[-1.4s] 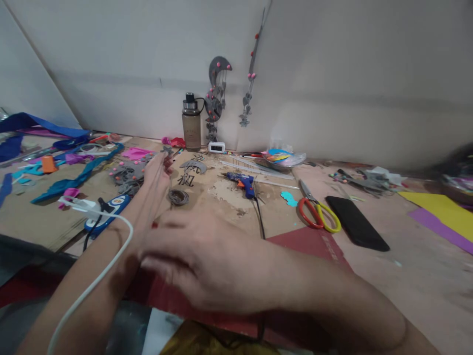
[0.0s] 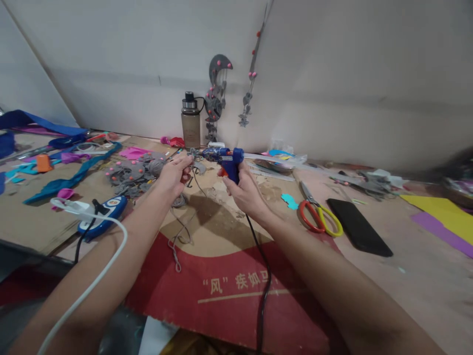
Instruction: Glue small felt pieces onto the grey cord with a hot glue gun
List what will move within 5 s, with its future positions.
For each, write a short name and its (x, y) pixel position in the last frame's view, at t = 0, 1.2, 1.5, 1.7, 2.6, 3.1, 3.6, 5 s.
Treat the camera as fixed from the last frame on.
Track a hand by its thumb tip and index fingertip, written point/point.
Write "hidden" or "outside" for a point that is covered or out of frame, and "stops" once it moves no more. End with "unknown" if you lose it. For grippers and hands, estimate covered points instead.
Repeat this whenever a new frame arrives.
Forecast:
grey cord with grey felt star: (193, 155) (197, 156) (193, 154) (195, 156) (206, 159) (208, 160) (207, 161) (211, 170)
blue hot glue gun: (228, 160) (227, 162) (239, 163) (243, 174) (251, 186) stops
left hand: (194, 158)/(190, 161) (198, 159)/(194, 162) (193, 158)/(189, 161) (197, 159)/(192, 161) (204, 163)/(204, 161) (207, 165)/(208, 166) (208, 166)/(209, 167) (212, 176)/(212, 173)
right hand: (226, 177)/(222, 167) (225, 177)/(223, 170) (240, 175)/(238, 175) (244, 181)/(248, 184) (211, 161)/(212, 164) (212, 161)/(213, 167) (211, 162)/(216, 161) (216, 167)/(215, 171)

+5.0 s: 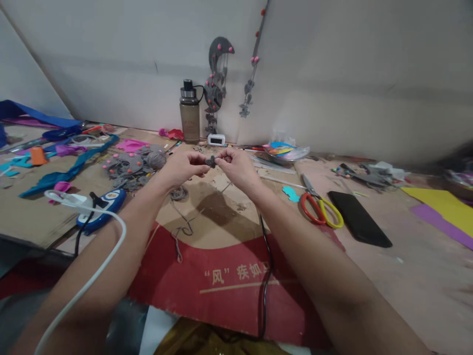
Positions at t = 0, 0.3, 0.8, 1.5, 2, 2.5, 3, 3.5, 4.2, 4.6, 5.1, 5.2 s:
grey cord with grey felt star: (211, 162) (210, 164) (205, 156) (210, 153) (209, 158) (210, 162) (209, 160) (206, 155) (199, 151) stops
blue hot glue gun: (254, 176) (254, 176) (254, 176) (254, 176) (254, 176) (254, 176) (254, 176) (254, 176) (254, 176) (250, 164) (244, 148) (242, 148)
left hand: (213, 168)/(212, 165) (212, 170)/(212, 169) (206, 158)/(203, 158) (214, 159)/(208, 157) (212, 162)/(209, 161) (211, 162)/(209, 162) (211, 162)/(208, 161) (206, 156)/(203, 157) (200, 153)/(198, 153) (199, 152)/(194, 154) stops
right hand: (216, 159)/(215, 163) (214, 165)/(213, 167) (209, 161)/(211, 164) (213, 158)/(215, 158) (214, 161)/(215, 162) (213, 162)/(215, 163) (214, 160)/(216, 162) (213, 160)/(213, 161) (240, 164)/(244, 164) unknown

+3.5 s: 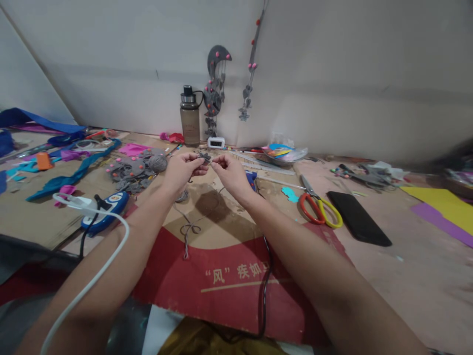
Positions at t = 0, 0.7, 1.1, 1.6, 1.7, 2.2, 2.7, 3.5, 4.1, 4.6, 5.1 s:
grey cord with grey felt star: (206, 158) (199, 154) (197, 153) (198, 153) (199, 153) (199, 153) (201, 154) (199, 153) (203, 153) (201, 151) (206, 153)
blue hot glue gun: (251, 178) (251, 178) (246, 166) (240, 151) (238, 152) (230, 156) (228, 158) (242, 157) (246, 169) (250, 179) (250, 179)
right hand: (213, 163)/(213, 164) (239, 166)/(243, 166) unknown

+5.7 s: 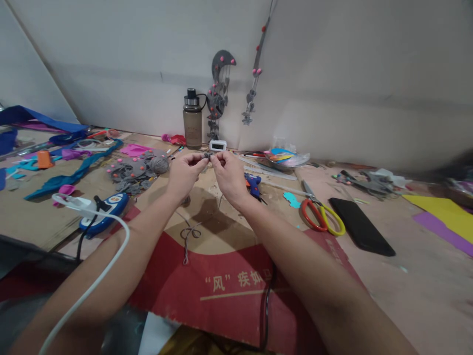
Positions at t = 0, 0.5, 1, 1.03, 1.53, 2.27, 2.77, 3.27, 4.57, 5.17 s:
grey cord with grey felt star: (208, 155) (206, 156) (206, 156) (206, 156) (207, 155) (205, 162) (209, 164) (212, 165) (206, 166) (203, 166)
right hand: (212, 155)/(212, 162) (210, 158)/(211, 163) (210, 158)/(212, 163) (210, 159)/(212, 163) (210, 158)/(212, 159) (209, 164)/(209, 166) (216, 162)/(214, 167) (215, 166)/(214, 171) (211, 168)/(208, 171) (215, 163)/(209, 167)

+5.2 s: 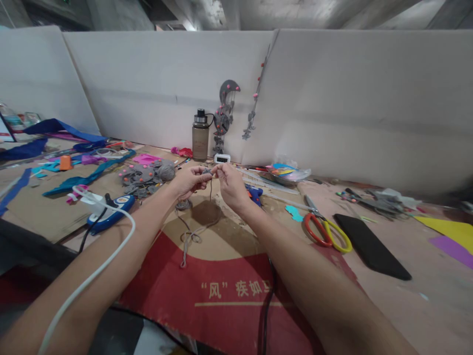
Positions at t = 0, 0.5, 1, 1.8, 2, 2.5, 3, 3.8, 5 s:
left hand: (214, 175)/(211, 174) (214, 175)/(212, 173) (214, 172)/(211, 169) (212, 169)/(206, 171) (212, 170)/(207, 169) (217, 177)/(213, 170) (217, 176)/(212, 176) (210, 169)/(206, 170) (205, 163)/(200, 164)
right hand: (219, 169)/(213, 173) (211, 177)/(212, 179) (212, 175)/(212, 175) (215, 169)/(217, 175) (217, 168)/(213, 169) (220, 169)/(217, 173) (219, 170)/(218, 167) (232, 175)/(229, 178) (301, 191)/(296, 194)

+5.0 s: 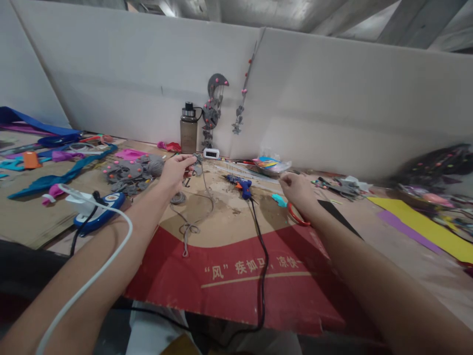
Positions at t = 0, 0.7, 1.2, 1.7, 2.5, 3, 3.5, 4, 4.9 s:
scissors with red and yellow handles: (296, 212) (301, 207) hidden hidden (240, 176) stops
left hand: (198, 158)/(194, 159) (198, 158)/(194, 159) (198, 160)/(195, 162) (200, 162)/(196, 165) (203, 161)/(199, 165) stops
right hand: (285, 181)/(281, 184) (296, 206)/(304, 206) unknown

